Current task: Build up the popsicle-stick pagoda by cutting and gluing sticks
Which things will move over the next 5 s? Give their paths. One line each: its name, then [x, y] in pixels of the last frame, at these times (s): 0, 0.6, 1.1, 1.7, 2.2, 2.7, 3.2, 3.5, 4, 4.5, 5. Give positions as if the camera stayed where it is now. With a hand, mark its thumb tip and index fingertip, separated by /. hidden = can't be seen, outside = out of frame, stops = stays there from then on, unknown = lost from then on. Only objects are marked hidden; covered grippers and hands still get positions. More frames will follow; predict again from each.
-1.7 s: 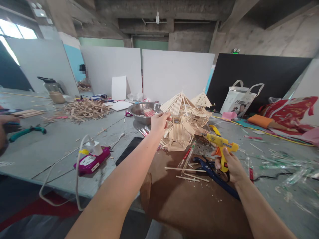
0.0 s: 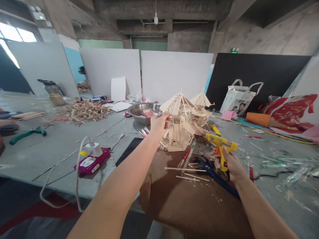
yellow hot glue gun: [221, 143] [221, 143] [246, 141] [256, 140] [250, 141] [246, 141] stops
short wooden stick piece: hidden hidden hidden hidden [191, 165] [169, 124] [166, 113] stops
left hand: [169, 113]/[170, 116] [166, 114]/[170, 117] [184, 136]/[185, 140] [192, 164]/[193, 165] [192, 166]/[191, 166] [170, 125]/[168, 125] [168, 115]/[163, 111] [168, 114]/[161, 108] [168, 113]/[162, 107] [169, 112]/[163, 107] [170, 112]/[165, 108]
right hand: [223, 148]/[216, 151] [224, 148]/[216, 150] [248, 142]/[239, 142] [256, 142]/[245, 143] [251, 141]/[242, 143] [244, 142]/[237, 144] stops

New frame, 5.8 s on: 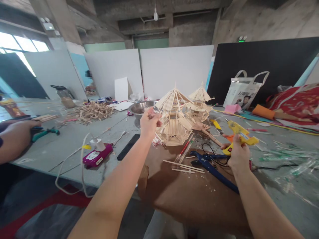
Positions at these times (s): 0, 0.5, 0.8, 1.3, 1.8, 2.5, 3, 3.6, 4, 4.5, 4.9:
yellow hot glue gun: [240, 133] [220, 135] [217, 137] [215, 137] [212, 138] [217, 137] [212, 138] [208, 139] [209, 138] [210, 139] [216, 138]
short wooden stick piece: [158, 114] [202, 139] [203, 140] [200, 142] [198, 143] [200, 146] [198, 145] [196, 145] [197, 144] [197, 145] [200, 147]
left hand: [162, 114]/[154, 108] [203, 145]/[204, 139] [205, 147]/[204, 142] [202, 146]/[200, 141] [200, 145]/[198, 140] [200, 150]/[198, 144] [200, 144]/[199, 150] [197, 146]/[197, 151] [198, 147]/[198, 151] [198, 147]/[198, 152] [199, 149]/[200, 148]
right hand: [237, 134]/[232, 136] [209, 142]/[211, 137] [205, 144]/[206, 139] [204, 145]/[205, 140] [202, 146]/[202, 141] [204, 144]/[206, 140] [202, 146]/[203, 141] [199, 147]/[201, 143] [200, 147]/[200, 144] [201, 145]/[202, 145] [206, 143]/[208, 141]

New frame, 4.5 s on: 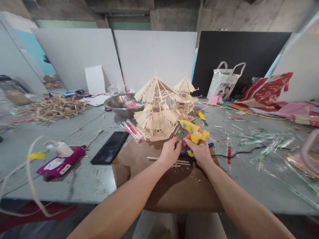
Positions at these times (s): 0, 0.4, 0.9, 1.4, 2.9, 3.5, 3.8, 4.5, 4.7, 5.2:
short wooden stick piece: [182, 139] [184, 141] [186, 142] [185, 139] [171, 132] [171, 132] [172, 131] [165, 129] [146, 117] [140, 103]
left hand: [182, 142]/[182, 147] [183, 144]/[184, 142] [189, 142]/[187, 147] [185, 139]/[185, 146] [170, 131]/[170, 134] [170, 131]/[170, 134] [170, 131]/[171, 133] [164, 128]/[164, 133] [148, 117]/[148, 123] [141, 102]/[140, 107]
right hand: [185, 140]/[186, 139] [190, 137]/[192, 135] [188, 138]/[188, 137] [187, 139]/[189, 138] [190, 139]/[191, 143] [190, 139]/[191, 143] [191, 139]/[192, 144] [195, 135]/[194, 141] stops

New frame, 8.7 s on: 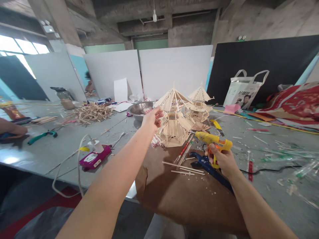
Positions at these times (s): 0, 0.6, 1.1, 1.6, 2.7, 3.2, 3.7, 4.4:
yellow hot glue gun: [214, 141] [214, 141] [215, 141] [214, 142] [211, 143] [194, 111] [178, 107] [177, 107]
right hand: [210, 144]/[209, 150] [210, 144]/[209, 151] [210, 145]/[209, 151] [210, 144]/[209, 150] [206, 146]/[207, 152] [188, 117]/[191, 123] [173, 113]/[178, 117] [173, 113]/[179, 118]

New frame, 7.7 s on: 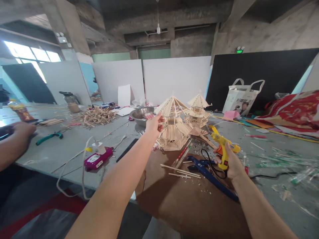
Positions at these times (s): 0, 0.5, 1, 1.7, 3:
left hand: [161, 112]/[163, 118] [163, 112]/[162, 116] [162, 112]/[162, 116] [162, 111]/[162, 117] [164, 118]/[163, 123]

